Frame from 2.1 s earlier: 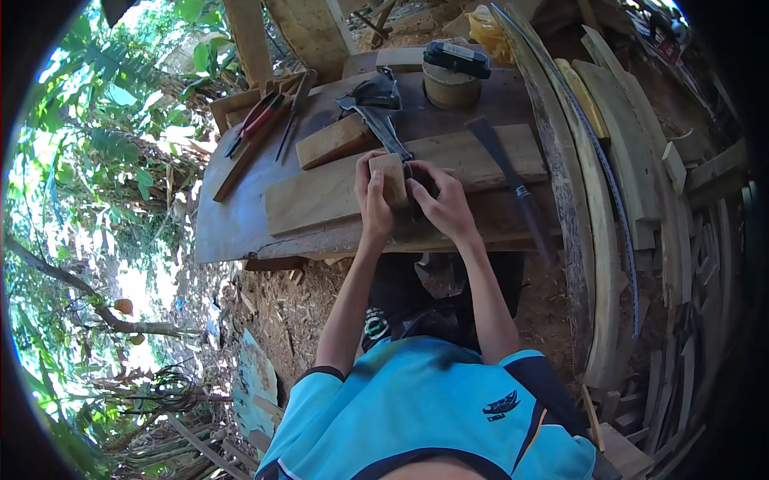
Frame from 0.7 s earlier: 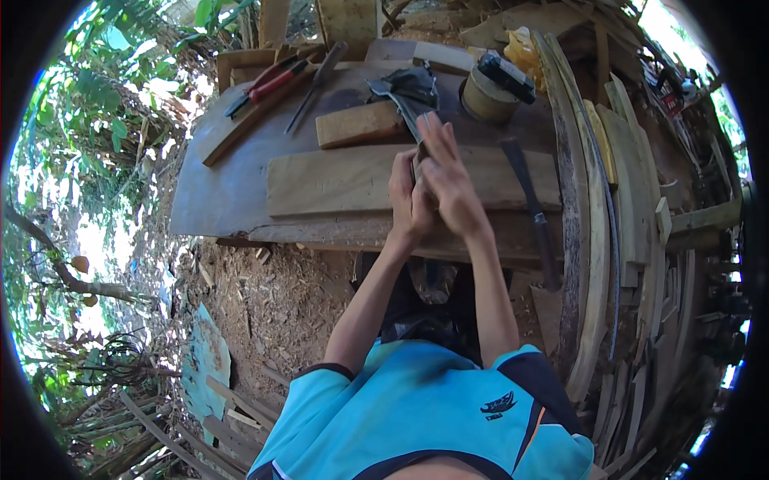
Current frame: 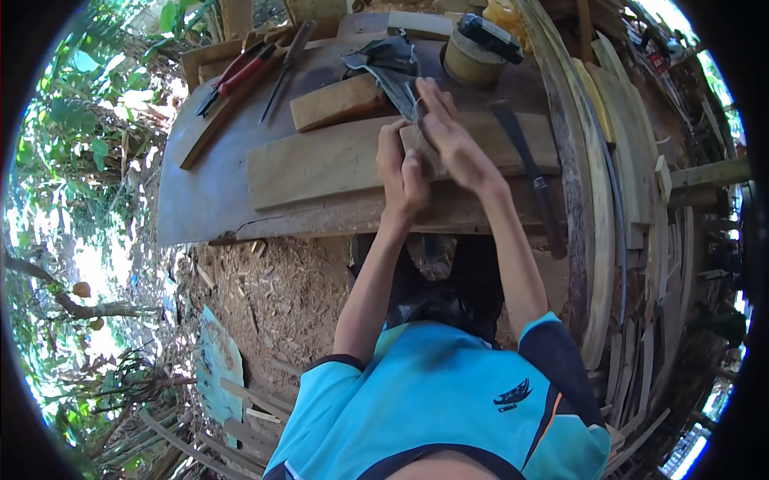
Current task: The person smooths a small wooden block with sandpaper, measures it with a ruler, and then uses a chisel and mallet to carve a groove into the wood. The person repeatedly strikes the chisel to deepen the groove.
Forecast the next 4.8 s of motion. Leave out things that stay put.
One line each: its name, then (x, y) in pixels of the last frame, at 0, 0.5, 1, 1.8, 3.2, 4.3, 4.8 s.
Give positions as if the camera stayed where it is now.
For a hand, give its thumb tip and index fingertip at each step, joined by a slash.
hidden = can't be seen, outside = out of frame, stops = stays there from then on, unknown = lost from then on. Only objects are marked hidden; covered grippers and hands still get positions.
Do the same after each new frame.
small pale wooden block: (421, 149) (405, 159) (413, 151) (424, 153) (418, 159) (427, 165) (424, 166)
round sandpaper disc: (422, 120) (418, 134) (415, 148) (429, 118) (446, 162) hidden (416, 166)
left hand: (413, 150)/(410, 128) (419, 166)/(412, 133) (415, 158)/(411, 130) (416, 149)/(419, 129) (412, 150)/(401, 133) (406, 140)/(413, 136) (405, 133)/(411, 130)
right hand: (423, 143)/(413, 103) (420, 162)/(407, 119) (429, 150)/(417, 108) (439, 126)/(437, 92) (464, 137)/(441, 118) (432, 137)/(421, 99) (427, 137)/(417, 102)

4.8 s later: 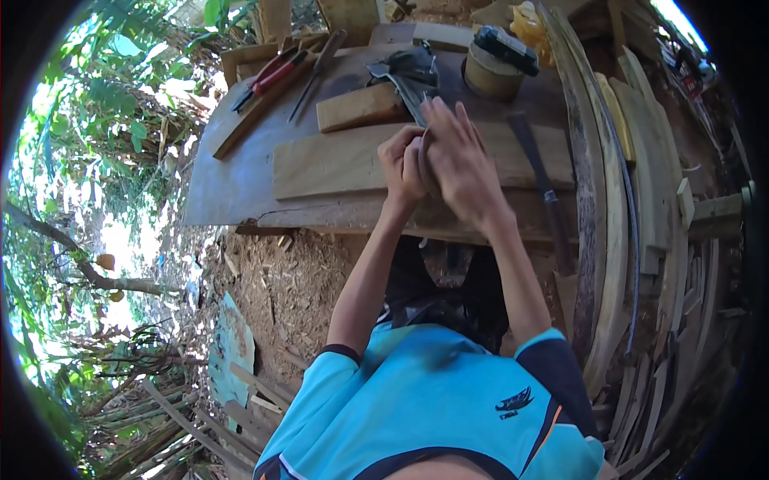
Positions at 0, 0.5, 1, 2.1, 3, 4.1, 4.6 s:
small pale wooden block: (437, 165) (434, 166) (426, 162) (414, 153) hidden (359, 174) (362, 201)
round sandpaper disc: (427, 163) (448, 141) (441, 148) hidden (410, 135) (373, 229) (430, 191)
left hand: (418, 131)/(426, 130) (421, 136)/(432, 134) (413, 150)/(417, 141) (415, 152)/(422, 139) (415, 153)/(426, 144) (352, 182)/(365, 149) (349, 189)/(368, 158)
right hand: (438, 136)/(430, 102) (451, 121)/(429, 100) (449, 123)/(420, 105) (421, 167)/(426, 119) (417, 135)/(425, 96) (382, 200)/(381, 150) (383, 187)/(381, 134)

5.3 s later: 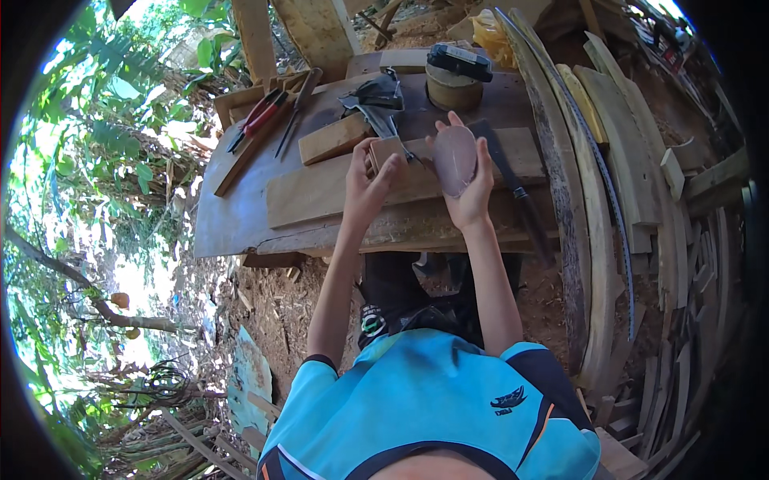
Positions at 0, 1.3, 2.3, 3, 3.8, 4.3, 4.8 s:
small pale wooden block: (388, 161) (405, 169) (397, 176) (396, 188) (406, 185) (405, 182) (407, 171)
round sandpaper disc: (454, 160) (394, 146) (426, 157) hidden hidden hidden hidden
left hand: (391, 158)/(381, 141) (415, 180)/(389, 148) (418, 200)/(387, 145) (422, 189)/(413, 151) (424, 186)/(411, 143) (429, 192)/(414, 150) (417, 179)/(400, 141)
right hand: (482, 135)/(451, 116) (380, 145)/(367, 117) (394, 148)/(414, 109) (384, 168)/(373, 131) (394, 155)/(371, 119) (387, 162)/(373, 123) (363, 192)/(357, 142)

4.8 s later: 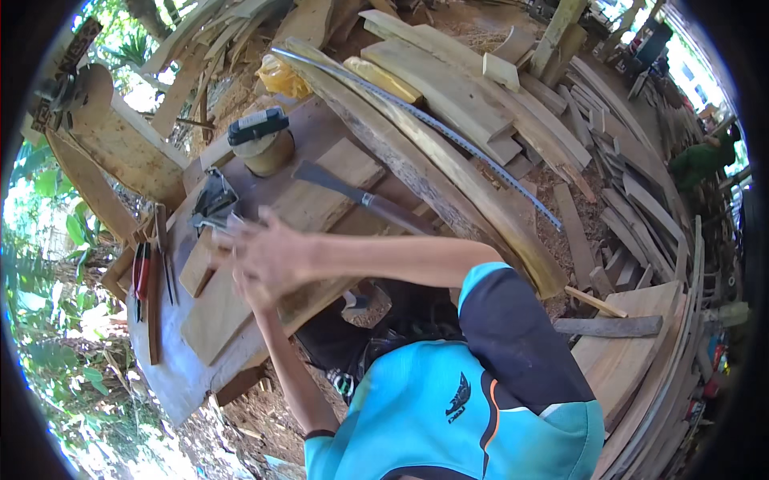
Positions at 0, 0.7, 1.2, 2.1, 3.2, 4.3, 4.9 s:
small pale wooden block: (269, 250) (263, 237) (251, 255) (246, 278) hidden (238, 268) (240, 326)
round sandpaper disc: hidden hidden (281, 221) hidden (303, 188) stops
grey cloth rag: (214, 200) (214, 200) (214, 200) (214, 200) (196, 300) (301, 328) (239, 279)
left hand: (280, 250)/(248, 229) (285, 251)/(246, 216) (278, 263)/(222, 233) (279, 276)/(231, 264) (258, 278)/(228, 268) (236, 273)/(226, 257) (212, 339)/(203, 306)
right hand: (245, 294)/(215, 256) (264, 228)/(248, 186) (271, 207)/(256, 196) (277, 228)/(263, 204) (222, 301)/(209, 301) (307, 306)/(285, 312) (250, 301)/(214, 276)

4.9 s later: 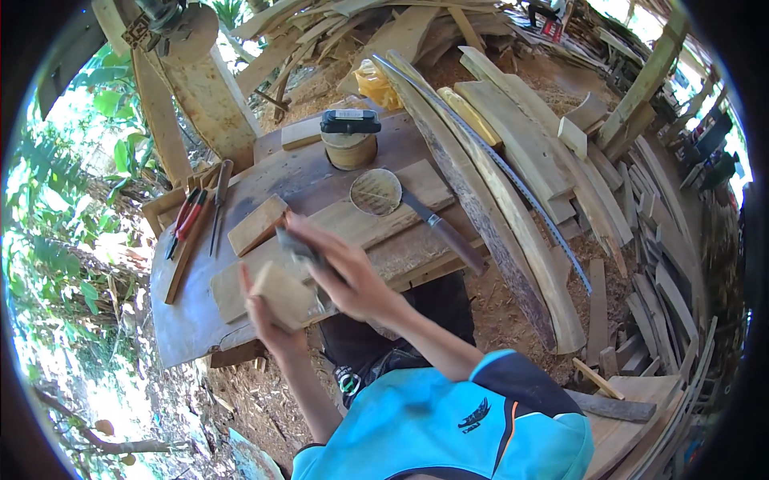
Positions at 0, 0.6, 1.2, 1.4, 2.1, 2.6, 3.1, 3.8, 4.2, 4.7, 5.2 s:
small pale wooden block: (282, 295) (274, 291) (308, 294) (284, 276) (283, 286) (268, 289) (268, 293) (256, 218) (301, 123) (309, 126) (308, 127)
grey cloth rag: (306, 251) (324, 312) (342, 250) (313, 312) (289, 303) (332, 313) (323, 300) (361, 313) (357, 311) (357, 312) (350, 286)
left hand: (253, 297)/(249, 265) (238, 300)/(258, 271) (269, 292)/(284, 265) (247, 289)/(265, 268) (263, 298)/(267, 268) (244, 309)/(266, 268) (253, 307)/(269, 279) (227, 219)/(229, 207) (315, 105)/(309, 105) (315, 108)/(309, 114) (270, 226)/(248, 204)
right hand: (307, 274)/(283, 240) (331, 309)/(313, 285) (344, 275)/(328, 249) (333, 325)/(309, 311) (319, 307)/(293, 288) (351, 292)/(326, 277) (343, 285)/(316, 272) (361, 293)/(342, 278) (371, 306)/(357, 287) (370, 306)/(362, 286) (373, 272)/(355, 262)

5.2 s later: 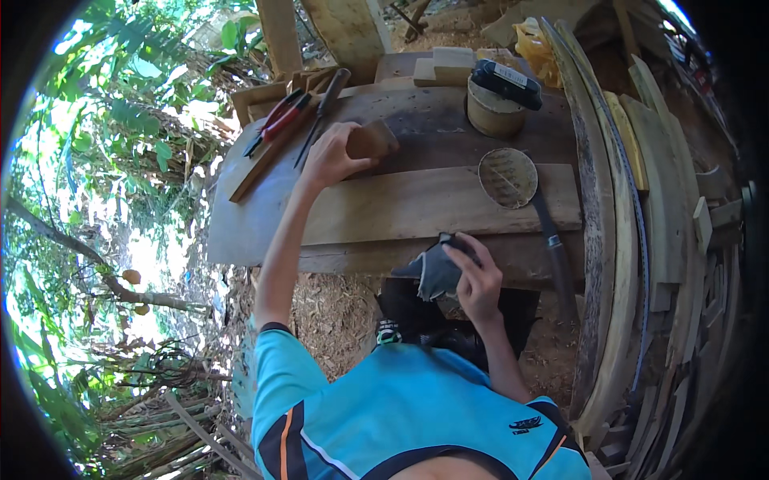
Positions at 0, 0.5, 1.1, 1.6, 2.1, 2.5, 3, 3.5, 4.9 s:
round sandpaper disc: (507, 178) (507, 178) (507, 178) (497, 159) (368, 247) (421, 233) (401, 232) (375, 243) (441, 218)
grey cloth rag: (437, 265) (445, 218) (430, 216) (544, 202) stops
longer brown wooden block: (368, 143) (374, 203) (351, 209) (404, 217) (396, 219) (379, 233) (375, 230) (398, 225) (389, 237)
left hand: (375, 160)/(357, 126) (330, 190)/(345, 155) (282, 212)/(322, 177) (352, 210)/(375, 187) (354, 219)/(349, 195) (353, 242)/(342, 209) (360, 242)/(350, 208) (356, 242)/(344, 212) (369, 242)/(362, 221)
right hand: (467, 260)/(454, 243) (464, 207)/(471, 184) (463, 207)/(452, 175) (492, 174)/(505, 156) (384, 254)/(369, 216) (408, 251)/(396, 230) (409, 245)/(392, 212) (401, 250)/(382, 229) (446, 229)/(435, 219)

